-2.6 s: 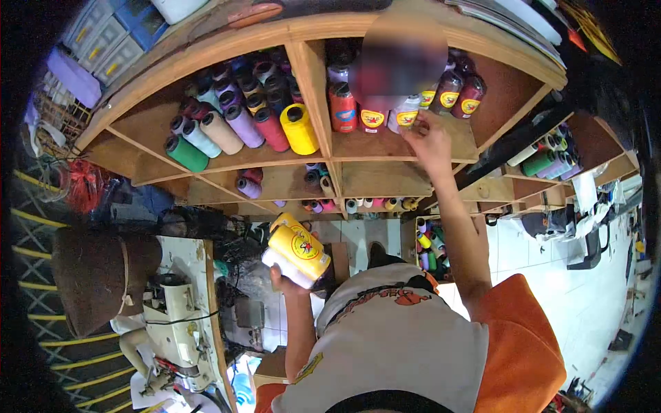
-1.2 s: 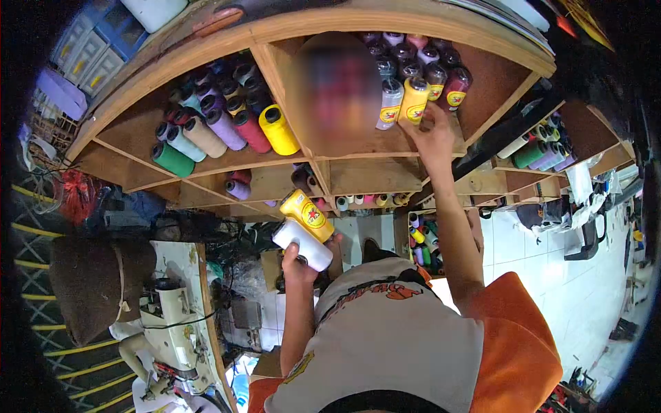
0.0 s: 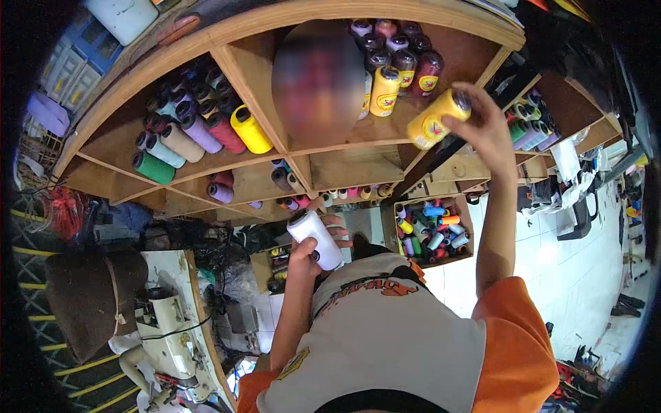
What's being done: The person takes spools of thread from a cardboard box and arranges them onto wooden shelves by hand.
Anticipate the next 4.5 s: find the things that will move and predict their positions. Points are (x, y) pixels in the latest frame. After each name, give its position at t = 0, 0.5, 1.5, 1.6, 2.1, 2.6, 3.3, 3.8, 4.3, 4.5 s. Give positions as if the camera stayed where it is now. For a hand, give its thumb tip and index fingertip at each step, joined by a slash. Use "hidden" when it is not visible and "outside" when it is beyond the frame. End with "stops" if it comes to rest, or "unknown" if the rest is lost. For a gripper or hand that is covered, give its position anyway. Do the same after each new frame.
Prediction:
yellow thread spool: (438, 118) (412, 92) stops
white thread spool: (315, 240) (310, 242) (450, 84) (441, 89) (432, 97) stops
left hand: (311, 244)/(317, 202) (309, 242)/(314, 209) (350, 226)/(320, 179) (345, 227)/(315, 183) (344, 230)/(322, 193) (340, 216)/(330, 194) (289, 257)/(290, 256) (285, 272)/(278, 266) (287, 262)/(285, 257) (286, 273)/(287, 260)
right hand: (447, 119)/(455, 89) (415, 93)/(410, 63) (456, 83)/(461, 58) (446, 89)/(448, 65) (437, 89)/(440, 70) (428, 120)/(439, 112) (314, 240)/(312, 230) (294, 258)/(290, 255) (299, 258)/(297, 252) (297, 259)/(299, 255)

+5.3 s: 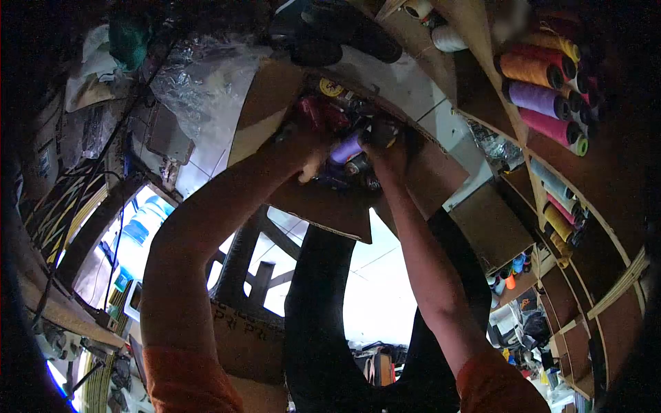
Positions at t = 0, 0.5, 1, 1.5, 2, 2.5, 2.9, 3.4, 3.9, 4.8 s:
brown thread spool: (382, 134) (444, 180) (560, 289) hidden hidden hidden hidden hidden hidden hidden
purple thread spool: (348, 147) (390, 176) (461, 369) hidden hidden hidden hidden hidden hidden hidden
cream thread spool: (310, 169) (309, 178) (428, 290) hidden hidden hidden hidden hidden hidden hidden
left hand: (312, 168)/(335, 140) (316, 182)/(341, 156) (349, 276)/(407, 185) unknown
right hand: (360, 139)/(384, 121) (411, 182)/(443, 165) (519, 340)/(544, 273) unknown

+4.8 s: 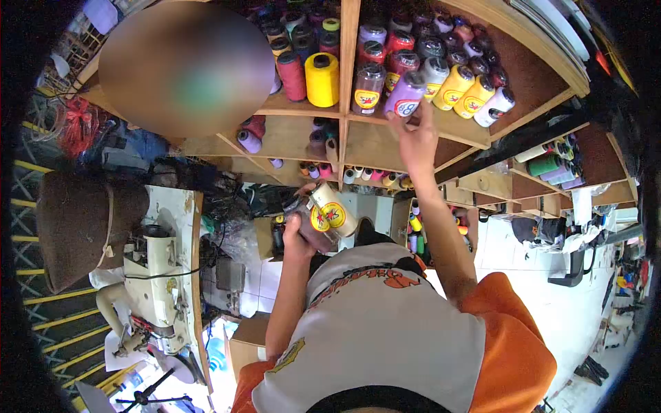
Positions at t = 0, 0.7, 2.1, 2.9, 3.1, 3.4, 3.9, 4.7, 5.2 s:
cream thread spool: (335, 211) (348, 197) (427, 103) stops
brown thread spool: (312, 223) (322, 213) (382, 165) (419, 171) (441, 175) (472, 139) (461, 113) (455, 111) (455, 111)
left hand: (294, 217)/(313, 186) (296, 204)/(327, 174) (388, 147)/(385, 127) (405, 175)/(402, 152) (422, 193)/(417, 162) (428, 189)/(412, 147) (397, 195)/(375, 158) (346, 218)/(347, 210) (291, 241)/(288, 238)
right hand: (389, 115)/(414, 96) (360, 217)/(359, 185) (419, 129)/(436, 108) (438, 195)/(441, 165) (466, 187)/(474, 151) (482, 139)/(494, 119) (464, 112)/(482, 97) (410, 193)/(408, 190) (307, 238)/(306, 231)

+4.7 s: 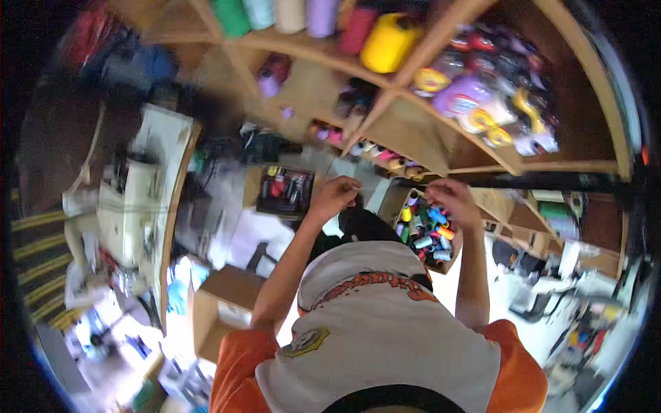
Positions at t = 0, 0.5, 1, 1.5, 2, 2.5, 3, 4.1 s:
grey thread spool with round label: hidden hidden (291, 189) (314, 188) (512, 186) (535, 154) stops
dark grey thread spool: hidden hidden hidden (266, 188) (357, 175) (370, 168) (406, 173) (567, 196)
left hand: (356, 194)/(358, 186) (280, 197)/(278, 194) (269, 186)/(266, 177) (268, 191)/(260, 180) (346, 165)/(350, 149) (355, 154)/(360, 145) (390, 168)/(388, 147) (500, 218)/(505, 180)
right hand: (433, 191)/(429, 187) (297, 198)/(298, 190) (288, 197)/(291, 186) (317, 190)/(321, 176) (525, 208)/(536, 173) (540, 167)/(551, 141) (536, 182)/(550, 167) (572, 189)/(572, 209)

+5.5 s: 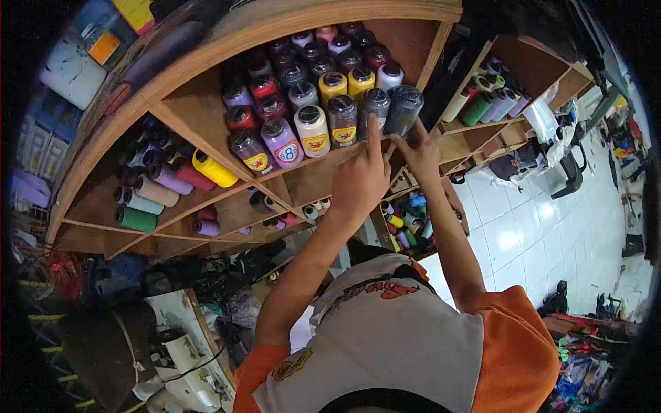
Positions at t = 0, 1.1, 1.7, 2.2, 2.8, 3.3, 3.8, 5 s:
dark brown thread spool: hidden hidden hidden hidden hidden (280, 278) (309, 272) (335, 240)
dark grey thread spool: hidden hidden hidden hidden hidden (291, 273) (324, 229) (321, 169)
left hand: (383, 160)/(368, 117) (354, 205)/(335, 175) (345, 222)/(331, 196) (310, 281)/(301, 275) (286, 288)/(277, 287) (285, 278)/(275, 277) (315, 272)/(307, 267) (345, 240)/(331, 234)
right hand: (393, 137)/(414, 114) (397, 138)/(411, 122) (399, 148)/(408, 135) (365, 252)/(361, 249) (302, 274)/(297, 270) (293, 278)/(290, 274) (329, 234)/(323, 222) (323, 169)/(317, 153)

